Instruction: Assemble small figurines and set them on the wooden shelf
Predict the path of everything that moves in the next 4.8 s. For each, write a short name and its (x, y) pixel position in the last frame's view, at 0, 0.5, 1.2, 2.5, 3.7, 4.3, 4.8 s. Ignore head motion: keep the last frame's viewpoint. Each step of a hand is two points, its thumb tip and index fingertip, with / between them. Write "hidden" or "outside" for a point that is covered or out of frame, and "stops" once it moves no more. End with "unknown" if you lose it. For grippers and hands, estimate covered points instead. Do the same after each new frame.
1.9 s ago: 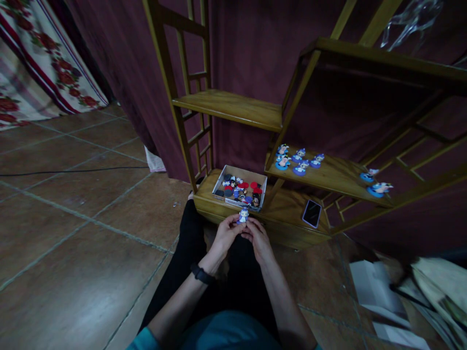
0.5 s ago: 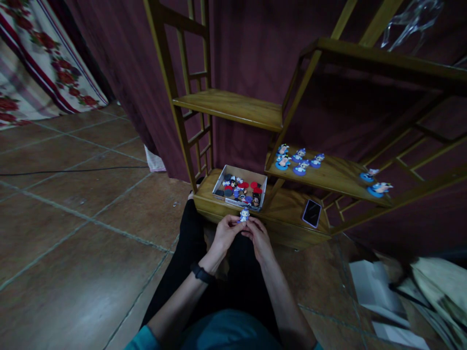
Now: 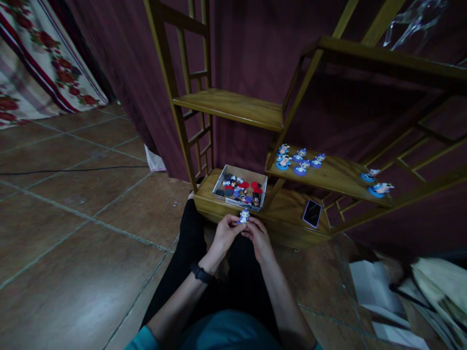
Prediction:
white duck figurine with attached purple base: (244, 217) (245, 219) (247, 218) (269, 205) (319, 169) stops
left hand: (246, 226)/(241, 222) (246, 229)/(241, 222) (247, 228)/(244, 221) (265, 216)/(261, 201) (257, 221)/(253, 215) stops
right hand: (249, 223)/(248, 220) (248, 224)/(248, 222) (249, 223)/(249, 221) (273, 206)/(272, 203) (322, 172)/(320, 167) (318, 176)/(320, 167) (318, 176)/(321, 166)

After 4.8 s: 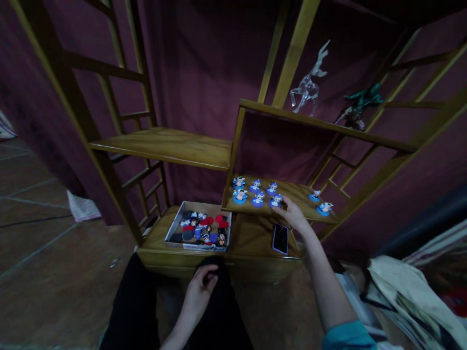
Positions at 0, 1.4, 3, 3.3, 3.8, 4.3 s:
round purple figurine base: (214, 237) (214, 237) (178, 272) (179, 268) (191, 266) (197, 269)
small white and purple duck figure: hidden (200, 234) hidden (202, 235) (195, 258) (198, 267)
left hand: (217, 277)/(217, 270) (185, 280)/(185, 274) (171, 267)/(171, 264) (172, 264)/(171, 261) (180, 270)/(183, 263) (184, 277)/(186, 271)
right hand: (274, 208)/(275, 197) (215, 239)/(210, 235) (198, 237)/(190, 237) (204, 225)/(201, 224) (194, 261)/(196, 251) (196, 272)/(198, 260)

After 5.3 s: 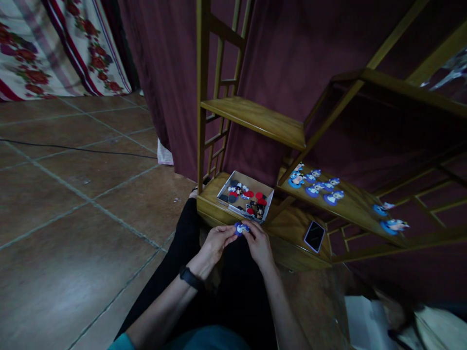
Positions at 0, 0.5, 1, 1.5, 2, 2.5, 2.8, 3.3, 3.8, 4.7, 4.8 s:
left hand: (238, 229)/(237, 228) (240, 228)/(240, 228) (239, 231)/(237, 229) (241, 230)/(239, 225) (245, 235)/(243, 229) (247, 234)/(246, 230) (245, 231)/(243, 227) (245, 230)/(244, 227) (242, 229)/(244, 228) (244, 231)/(244, 226) (244, 232)/(244, 226)
right hand: (246, 231)/(242, 222) (246, 231)/(244, 221) (244, 232)/(243, 220) (245, 234)/(244, 226) (246, 236)/(247, 229) (249, 235)/(248, 230) (249, 235)/(249, 227) (252, 233)/(250, 230) (248, 237)/(248, 229) (252, 234)/(251, 232) (252, 233)/(250, 232)

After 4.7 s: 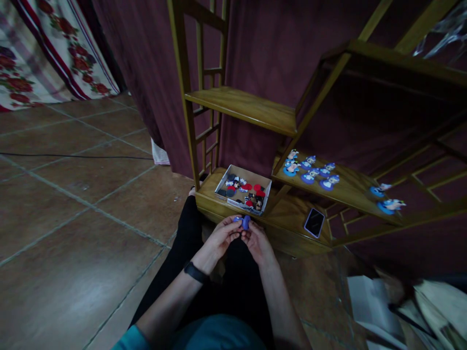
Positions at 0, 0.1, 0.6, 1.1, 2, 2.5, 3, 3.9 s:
round purple figurine base: (246, 224) (245, 224) (245, 222) (244, 223) (249, 229) (255, 235) (255, 241) (253, 241)
small white and purple duck figure: (237, 219) (238, 220) (240, 221) (247, 219) (252, 232) (256, 237) (258, 243) (255, 243)
left hand: (241, 222)/(241, 217) (241, 224)/(241, 218) (244, 223)/(241, 224) (240, 219)/(241, 224) (247, 230)/(247, 225) (249, 236)/(258, 226) (251, 237)/(257, 234) (250, 239)/(255, 237)
right hand: (250, 224)/(248, 223) (250, 224)/(248, 223) (251, 223)/(248, 219) (251, 223)/(248, 220) (251, 231)/(252, 227) (255, 232)/(257, 229) (256, 233)/(256, 229) (257, 234)/(255, 232)

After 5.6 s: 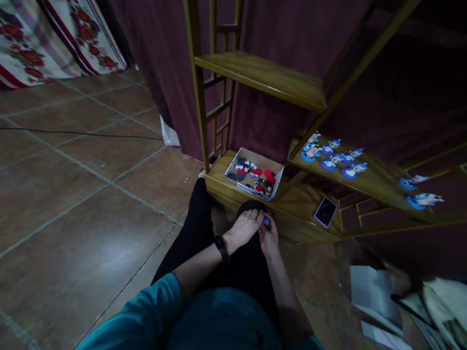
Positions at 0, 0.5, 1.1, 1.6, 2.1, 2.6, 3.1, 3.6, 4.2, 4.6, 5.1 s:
round purple figurine base: (266, 222) (266, 224) (253, 217) (247, 219) stops
small white and purple duck figure: (267, 223) (268, 225) (253, 217) (248, 213) (247, 210) (245, 209) (247, 210) (247, 209) (246, 209) (246, 212) (246, 214)
left hand: (257, 223)/(264, 214) (258, 224)/(264, 218) (251, 217)/(250, 215) (246, 216)/(246, 214) (245, 217)/(244, 212) (245, 216)/(245, 213) (244, 215)/(245, 212) (243, 214)/(244, 212) (242, 214)/(244, 213) (244, 217)/(244, 212) (244, 219)/(243, 212)
right hand: (261, 224)/(265, 215) (260, 225)/(266, 216) (254, 222)/(255, 214) (252, 216)/(251, 212) (249, 217)/(248, 211) (250, 218)/(248, 213) (255, 215)/(250, 212) (254, 217)/(250, 214) (255, 217)/(251, 215) (252, 218)/(250, 216) (250, 220)/(250, 215)

